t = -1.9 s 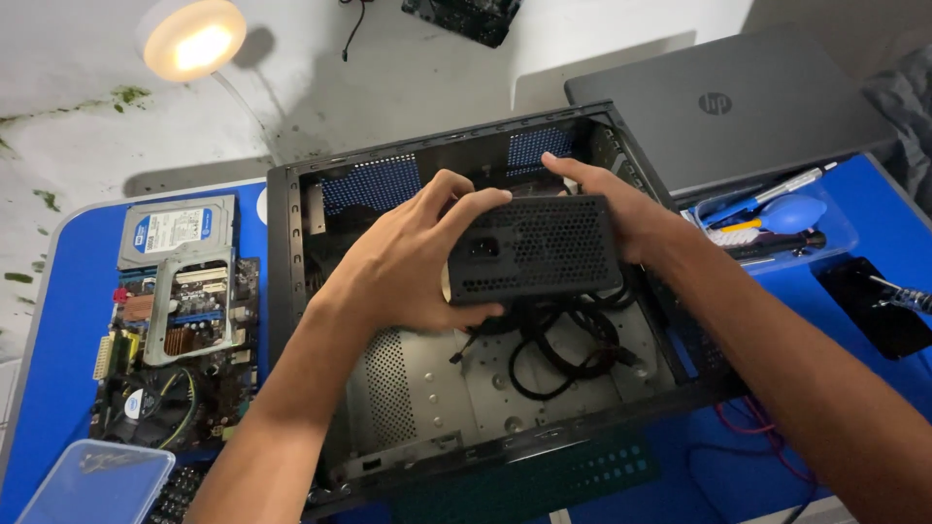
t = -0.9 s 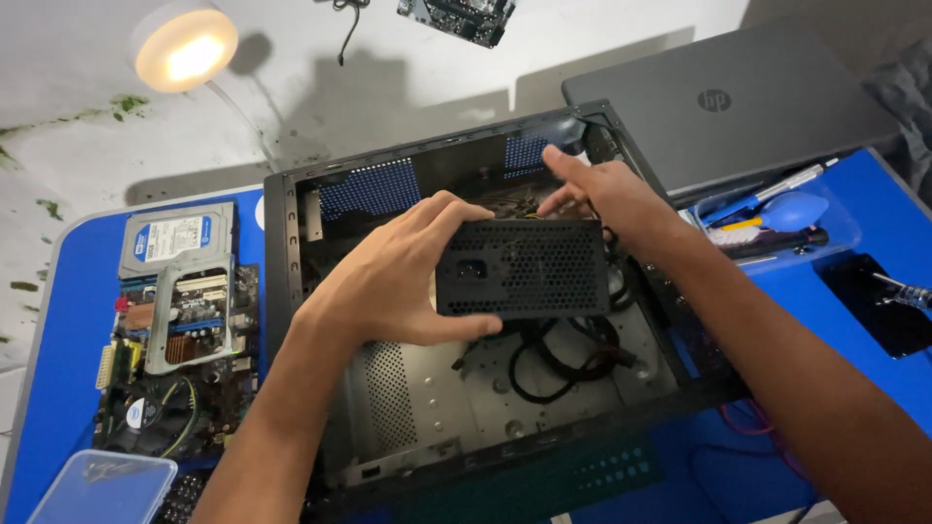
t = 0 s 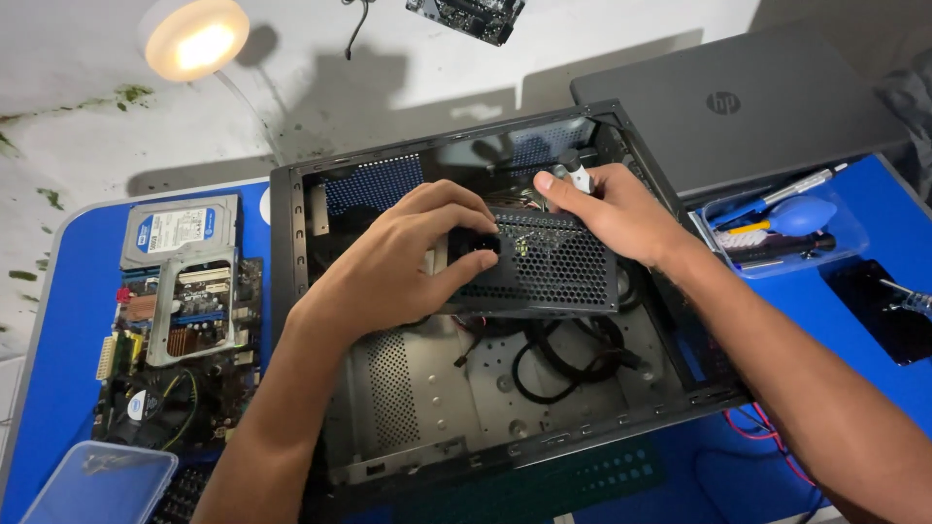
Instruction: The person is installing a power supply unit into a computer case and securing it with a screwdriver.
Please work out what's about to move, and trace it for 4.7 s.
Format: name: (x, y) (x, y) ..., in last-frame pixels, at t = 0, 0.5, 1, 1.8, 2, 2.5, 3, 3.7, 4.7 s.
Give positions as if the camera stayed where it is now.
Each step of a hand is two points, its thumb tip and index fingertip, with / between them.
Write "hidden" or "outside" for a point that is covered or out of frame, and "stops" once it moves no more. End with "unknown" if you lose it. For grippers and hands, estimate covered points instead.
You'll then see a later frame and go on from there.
black power supply unit: (530, 265) (530, 264) (533, 265) (540, 283) (541, 286) (537, 289) (540, 273) (531, 256) (530, 253)
black and white screwdriver: (581, 178) (594, 157) (606, 144) hidden hidden hidden hidden (667, 116) (577, 222)
left hand: (494, 262)/(495, 233) (488, 277)/(495, 246) (494, 286)/(499, 245) (504, 315)/(506, 234) (507, 316)/(502, 239) (506, 337)/(499, 243) (507, 347)/(514, 222) (491, 304)/(506, 197) (494, 299)/(500, 188)
right hand: (539, 176)/(559, 224) (564, 142)/(561, 193) (585, 136)/(595, 182) (574, 154)/(588, 207) (572, 154)/(587, 208) (566, 158)/(594, 207) (568, 150)/(583, 204) (649, 105)/(628, 165) (527, 222)/(562, 238)

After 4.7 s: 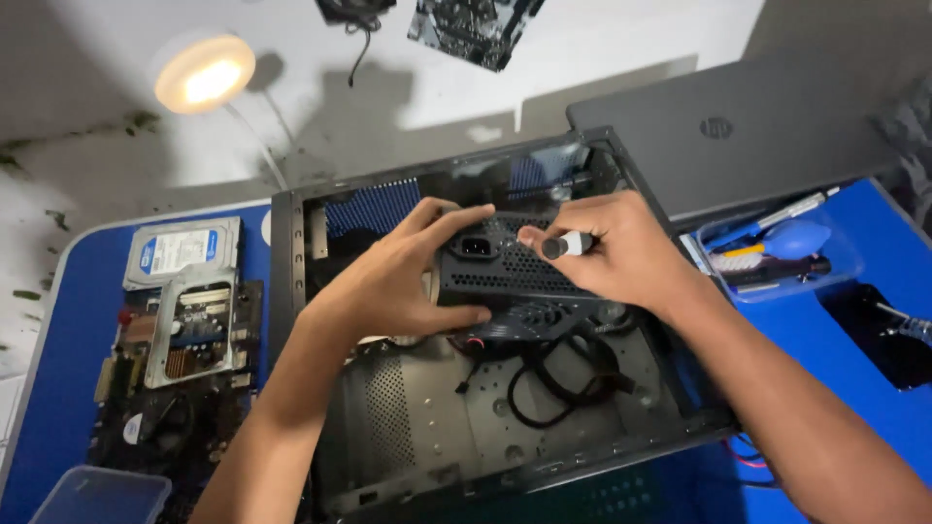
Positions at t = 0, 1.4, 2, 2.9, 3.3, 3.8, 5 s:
black power supply unit: (524, 274) (510, 258) (498, 252) (482, 252) stops
black and white screwdriver: (571, 243) (608, 191) (665, 163) (586, 211) (569, 230) (564, 219) (573, 220)
left hand: (489, 318)/(496, 209) (486, 279)/(464, 186) (454, 219)/(451, 183) (425, 191)/(442, 182) (424, 192)/(439, 183) (417, 191)/(424, 187) (415, 190)/(421, 187)
right hand: (522, 243)/(557, 258) (571, 184)/(566, 206) (656, 145)/(617, 183) (548, 197)/(546, 199) (536, 223)/(528, 214) (534, 221)/(554, 207) (550, 214)/(543, 204)

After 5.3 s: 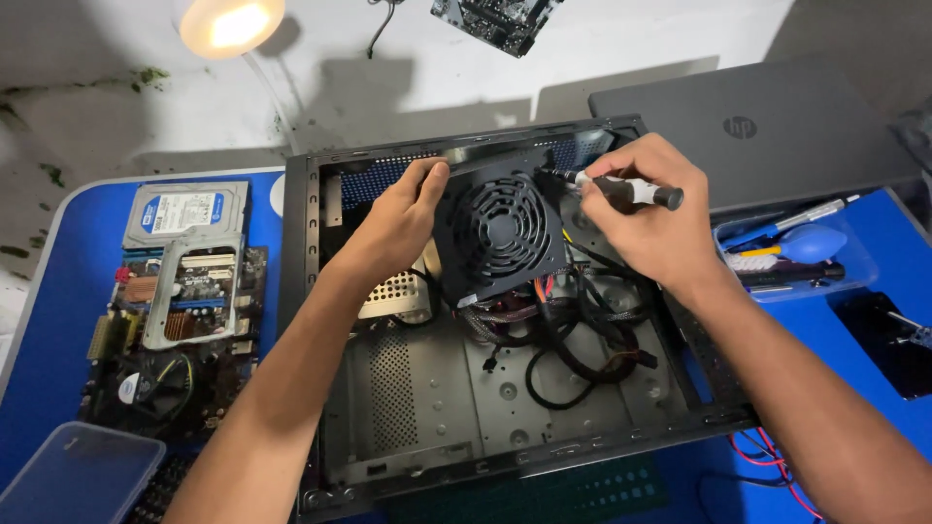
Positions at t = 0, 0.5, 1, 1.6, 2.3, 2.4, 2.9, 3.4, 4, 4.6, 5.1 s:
black and white screwdriver: (612, 186) (612, 178) (616, 171) (557, 221) (505, 371) (505, 377) (521, 312) (594, 265) (583, 328) stops
left hand: (442, 163)/(444, 164) (443, 162)/(442, 162) (441, 162)/(434, 166) (442, 175)/(411, 176) (466, 214)/(424, 167) (466, 218)/(422, 168) (470, 223)/(433, 176) stops
right hand: (595, 182)/(593, 171) (584, 170)/(592, 165) (588, 164)/(593, 173) (538, 242)/(545, 259) (522, 355)/(521, 356) (518, 360)/(508, 370) (524, 333)/(534, 324) (622, 285)/(630, 276) (611, 331)/(618, 329) (610, 318)/(619, 341) (614, 322)/(621, 340)

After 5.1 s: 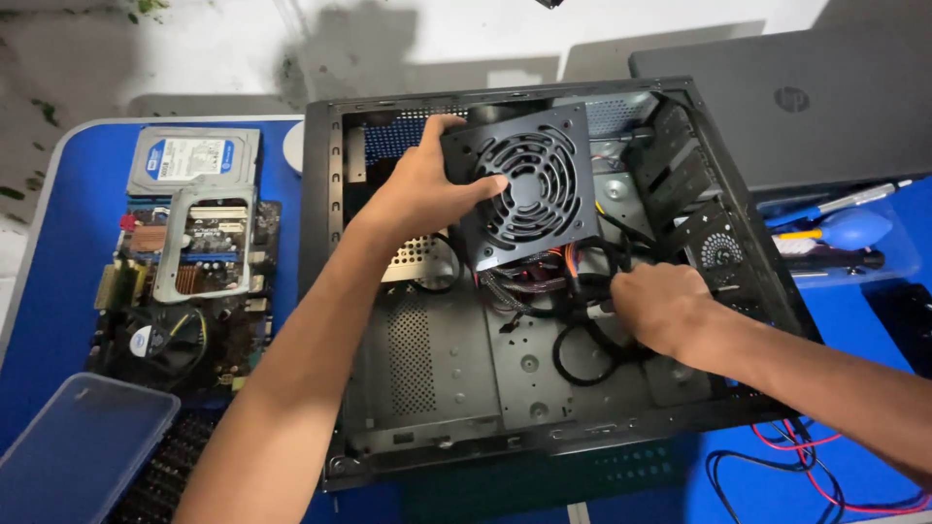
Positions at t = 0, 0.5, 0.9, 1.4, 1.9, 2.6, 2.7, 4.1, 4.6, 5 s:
black power supply unit: (521, 186) (521, 185) (525, 185) (546, 190) (568, 198) (587, 215) stops
black and white screwdriver: (607, 307) (604, 306) (599, 297) (631, 141) (624, 120) (606, 142) stops
left hand: (504, 189)/(462, 130) (505, 185)/(463, 129) (506, 163)/(471, 128) (518, 175)/(497, 110) (528, 219)/(528, 136) (541, 260)/(550, 186) (545, 257)/(553, 187) (564, 260)/(570, 184) (565, 263)/(583, 176) (563, 257)/(584, 176)
right hand: (640, 299)/(646, 318) (644, 300)/(645, 315) (614, 319)/(629, 318) (616, 168)/(608, 167) (608, 140)/(598, 130) (596, 172)/(586, 171) (594, 171)/(586, 172) (603, 171)/(603, 176) (597, 173)/(594, 175) (601, 175)/(601, 179)

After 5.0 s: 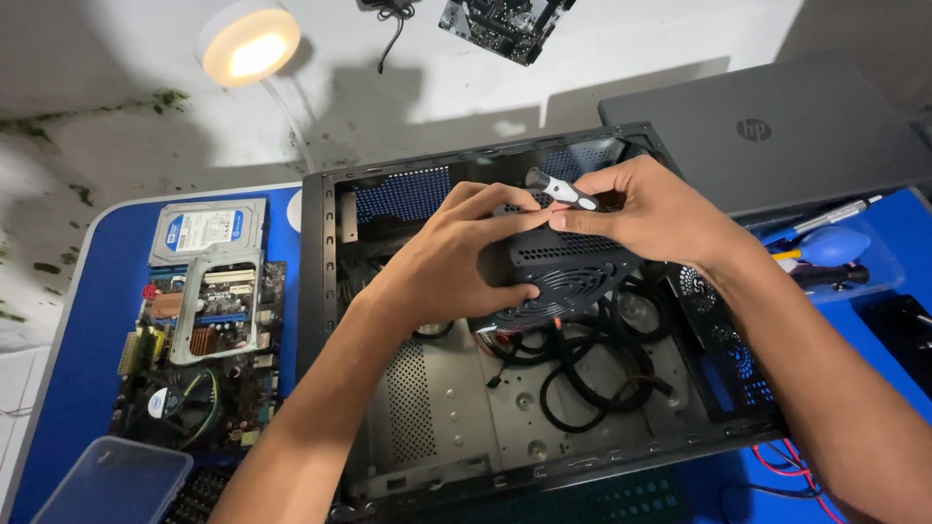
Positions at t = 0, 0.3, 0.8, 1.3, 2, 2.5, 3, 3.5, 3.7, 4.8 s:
black and white screwdriver: (571, 194) (571, 193) (571, 197) (576, 201) (648, 129) (647, 133) (643, 135) stops
left hand: (533, 300)/(544, 226) (530, 298)/(541, 224) (532, 297)/(543, 224) (531, 299)/(544, 225) (539, 294)/(548, 218) (537, 288)/(550, 214) (534, 286)/(549, 218) (551, 276)/(547, 210) (550, 278)/(538, 214) (553, 285)/(532, 221)
right hand: (566, 221)/(566, 224) (564, 220)/(566, 224) (559, 220)/(569, 227) (566, 220)/(581, 233) (642, 112)/(609, 158) (638, 110)/(604, 157) (635, 110)/(604, 159) (637, 107)/(603, 154) (635, 113)/(604, 158) (619, 128)/(600, 159)

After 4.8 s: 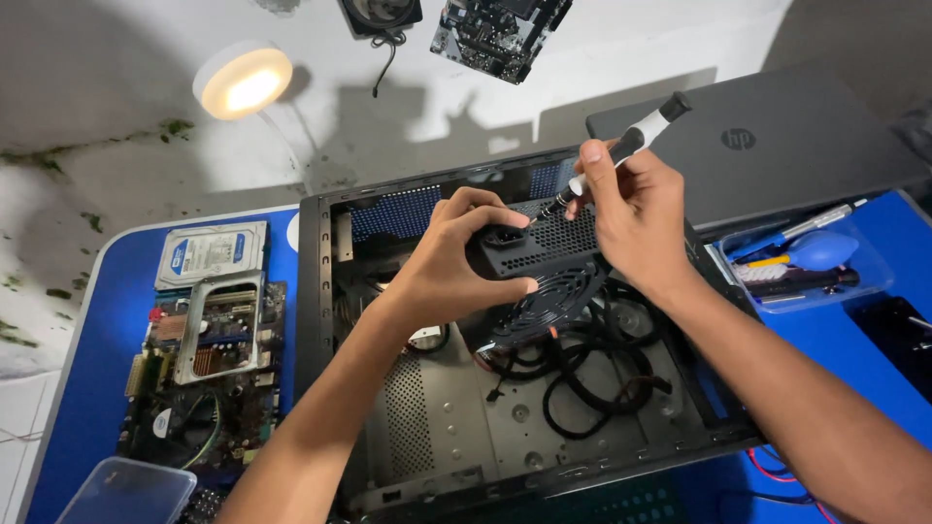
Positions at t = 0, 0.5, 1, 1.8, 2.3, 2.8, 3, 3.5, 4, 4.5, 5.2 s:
black and white screwdriver: (613, 154) (606, 150) (593, 140) (579, 139) (575, 140) (541, 137) (553, 136) (570, 133) (564, 131) (574, 137) (570, 137)
right hand: (591, 147)/(577, 176) (587, 144)/(573, 174) (576, 160)/(561, 162) (561, 176)/(555, 152) (541, 189)/(562, 181) (537, 192)/(526, 162) (543, 196)/(539, 169) (540, 184)/(554, 172) (548, 172)/(538, 161) (545, 178)/(557, 178) (542, 175)/(540, 177)

